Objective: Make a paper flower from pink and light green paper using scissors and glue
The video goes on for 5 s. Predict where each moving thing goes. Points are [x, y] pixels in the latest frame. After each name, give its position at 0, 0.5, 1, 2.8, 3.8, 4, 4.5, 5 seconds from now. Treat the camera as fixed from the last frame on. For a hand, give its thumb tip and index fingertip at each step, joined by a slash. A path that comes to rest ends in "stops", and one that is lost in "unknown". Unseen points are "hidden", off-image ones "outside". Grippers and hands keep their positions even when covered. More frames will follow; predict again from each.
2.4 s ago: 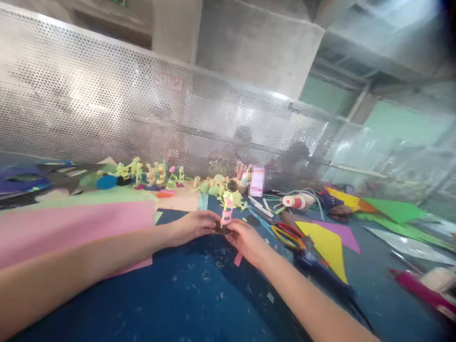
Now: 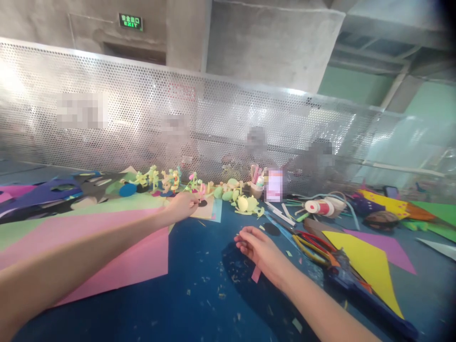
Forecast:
small paper flower on a black base: [202, 194] [197, 192] [192, 189] stops
large pink paper sheet: [107, 253] [107, 253] [107, 253] [107, 253] [115, 265] [144, 275] [172, 268] [186, 272]
right hand: [239, 230]/[243, 235] [239, 232]/[242, 236] [239, 230]/[239, 235] [232, 238]/[232, 246] [229, 239]/[232, 241] [228, 244]/[237, 242] [257, 231]/[254, 225] [296, 204]/[282, 216]

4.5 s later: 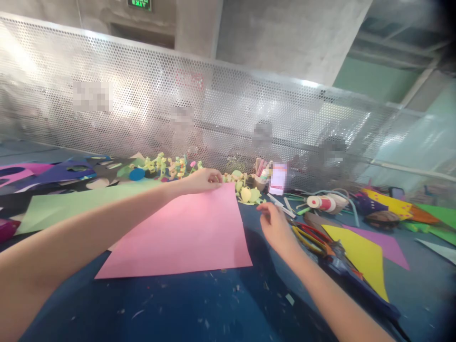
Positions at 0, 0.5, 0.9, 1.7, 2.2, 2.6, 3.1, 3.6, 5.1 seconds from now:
large pink paper sheet: [187, 229] [197, 232] [216, 245] [225, 249] [211, 220] [206, 215] [205, 214] [209, 214] [210, 211]
left hand: [219, 187]/[222, 185] [228, 190]/[230, 189] [238, 191]/[240, 189] [208, 309]/[220, 276] [195, 253]/[202, 255] [198, 241]/[209, 241] [207, 241]/[209, 244] [208, 234]/[208, 235] [220, 247]/[238, 248]
right hand: [258, 217]/[256, 212] [299, 193]/[283, 204] [250, 225]/[252, 214] [262, 226]/[256, 223] [254, 221]/[252, 217] [233, 255]/[231, 250] [239, 244]/[240, 249] [245, 241]/[256, 249] [239, 241]/[254, 248]

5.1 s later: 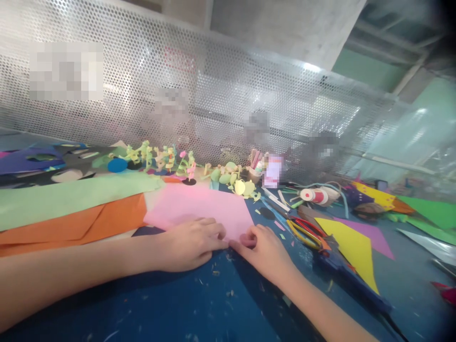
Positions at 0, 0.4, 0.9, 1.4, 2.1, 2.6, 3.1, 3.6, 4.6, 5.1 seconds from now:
large pink paper sheet: [201, 209] [200, 211] [201, 211] [198, 212] [200, 213] [200, 213] [197, 213] [212, 215] stops
left hand: [212, 249]/[232, 249] [212, 252]/[231, 250] [212, 252]/[231, 251] [210, 251]/[227, 252] [186, 241]/[196, 241] [187, 243]/[195, 245] [180, 242]/[188, 243] [204, 251]/[213, 251] [190, 248]/[202, 251] [190, 249]/[202, 252]
right hand: [233, 241]/[249, 247] [239, 242]/[253, 241] [259, 245]/[263, 241] [239, 246]/[228, 248] [233, 254]/[218, 247] [223, 256]/[208, 246] [244, 249]/[236, 255] [239, 248]/[222, 248] [236, 251]/[220, 247] [228, 259]/[215, 250]

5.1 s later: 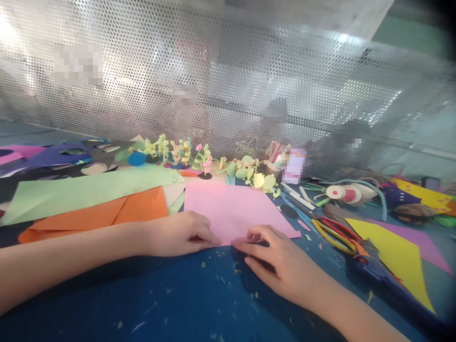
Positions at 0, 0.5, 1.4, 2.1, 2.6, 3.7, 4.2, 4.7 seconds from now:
left hand: [212, 245]/[223, 249] [211, 246]/[224, 249] [199, 246]/[207, 247] [188, 249]/[201, 254] [169, 254]/[184, 253] [218, 260]/[232, 247] unknown
right hand: [252, 259]/[236, 248] [278, 236]/[280, 248] [236, 262]/[219, 249] [232, 262]/[218, 250] [236, 262]/[222, 249] [265, 243]/[253, 242] [299, 230]/[294, 236] [308, 225]/[307, 234]

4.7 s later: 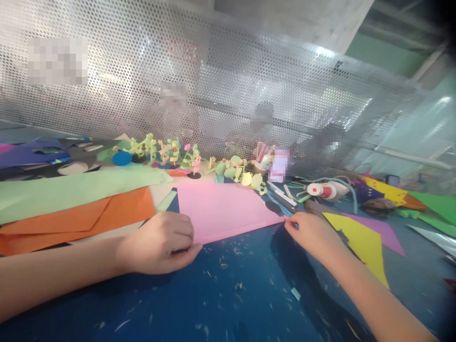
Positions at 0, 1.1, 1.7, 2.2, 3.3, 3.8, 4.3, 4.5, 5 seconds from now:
large pink paper sheet: [222, 209] [257, 170] [214, 220] [223, 243] [230, 239] [227, 226] [222, 213] [218, 211] [215, 214]
left hand: [199, 247]/[187, 263] [174, 181]/[181, 176] [191, 191]/[202, 192] [202, 226]/[213, 211] [203, 212]/[215, 215] [202, 204]/[212, 201] [201, 208]/[207, 199] [198, 202]/[204, 198] [197, 201]/[202, 194]
right hand: [289, 219]/[289, 228] [302, 196]/[292, 191] [270, 212]/[261, 217] [278, 202]/[265, 207] [286, 199]/[275, 206] [271, 209]/[271, 217] [274, 208]/[274, 220] [267, 214]/[275, 228] [267, 213]/[273, 227]

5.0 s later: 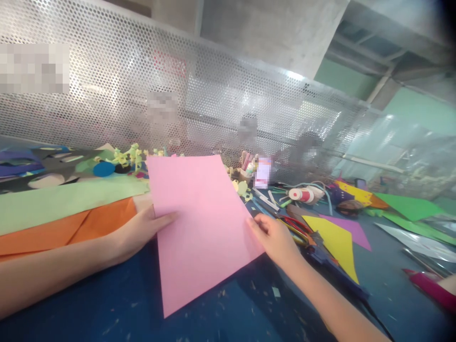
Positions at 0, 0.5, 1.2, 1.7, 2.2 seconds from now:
large pink paper sheet: [199, 223] [195, 222] [193, 213] [171, 172] [172, 172]
red and yellow handled scissors: [299, 231] [297, 231] [297, 207] [278, 214] [256, 223]
left hand: [181, 211]/[187, 204] [180, 210]/[186, 205] [175, 204]/[182, 201] [156, 174]/[161, 171] [157, 175]/[161, 170]
right hand: [249, 219]/[254, 233] [280, 217]/[283, 216] [275, 184]/[279, 190] unknown

